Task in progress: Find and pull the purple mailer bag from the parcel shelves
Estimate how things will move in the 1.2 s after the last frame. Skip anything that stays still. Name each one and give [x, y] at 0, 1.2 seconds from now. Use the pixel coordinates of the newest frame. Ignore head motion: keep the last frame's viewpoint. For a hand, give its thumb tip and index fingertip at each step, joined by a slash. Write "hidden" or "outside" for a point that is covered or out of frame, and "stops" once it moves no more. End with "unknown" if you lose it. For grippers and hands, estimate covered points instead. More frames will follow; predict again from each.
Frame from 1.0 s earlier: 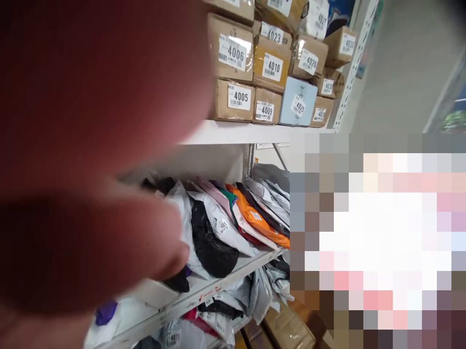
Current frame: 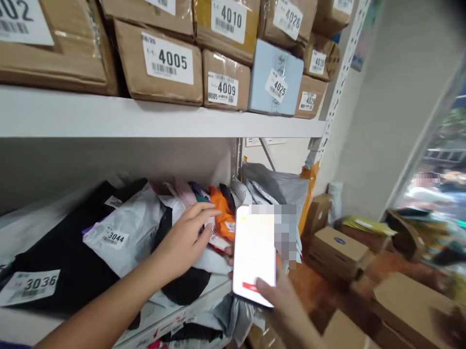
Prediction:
smartphone: [255, 255] [234, 243]
left hand: [207, 219]/[218, 206] [200, 206]/[196, 204]
right hand: [240, 275]/[235, 251] [238, 241]/[229, 230]

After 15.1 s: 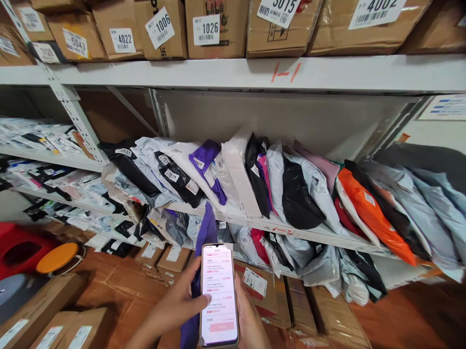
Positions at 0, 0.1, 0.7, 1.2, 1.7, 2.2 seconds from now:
smartphone: [219, 296] [218, 295] [219, 296] [230, 284] [212, 289] [121, 340]
purple mailer bag: [201, 267] [201, 267] [203, 266] [212, 258] [191, 272] [91, 322]
left hand: [209, 293]/[209, 256] [209, 283]/[211, 257] [211, 290]/[212, 258] [214, 271]/[220, 255] [205, 277]/[201, 260] outside/[110, 301]
right hand: [235, 276]/[220, 266] [235, 276]/[219, 267] [235, 276]/[220, 268] [242, 265]/[221, 265] [224, 263]/[203, 270] [139, 308]/[124, 312]

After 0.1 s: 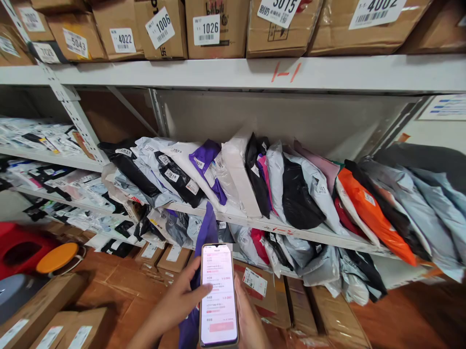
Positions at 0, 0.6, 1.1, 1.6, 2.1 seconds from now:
smartphone: [218, 295] [219, 296] [230, 284] [213, 289] [122, 340]
purple mailer bag: [201, 267] [203, 266] [212, 258] [191, 272] [91, 322]
left hand: [210, 283]/[211, 257] [212, 290]/[212, 258] [214, 271]/[220, 255] [205, 277]/[201, 260] outside/[110, 301]
right hand: [235, 276]/[219, 267] [236, 276]/[220, 268] [242, 265]/[222, 265] [224, 263]/[204, 270] [140, 307]/[125, 312]

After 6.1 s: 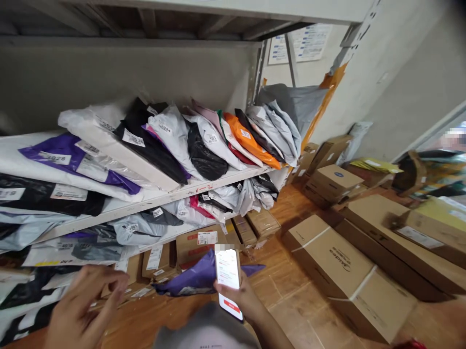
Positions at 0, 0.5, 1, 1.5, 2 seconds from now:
smartphone: [229, 283] [231, 281] [182, 307] outside [168, 342]
purple mailer bag: [200, 276] [203, 279] [171, 282] [161, 318] [162, 301]
left hand: [125, 283]/[126, 281] [112, 276]/[113, 273] [106, 264]/[106, 252] [111, 232]/[109, 221] [111, 224]/[103, 220]
right hand: [218, 285]/[221, 274] [221, 277]/[224, 272] [171, 298]/[178, 296] [158, 348]/[163, 347] [161, 333]/[163, 340]

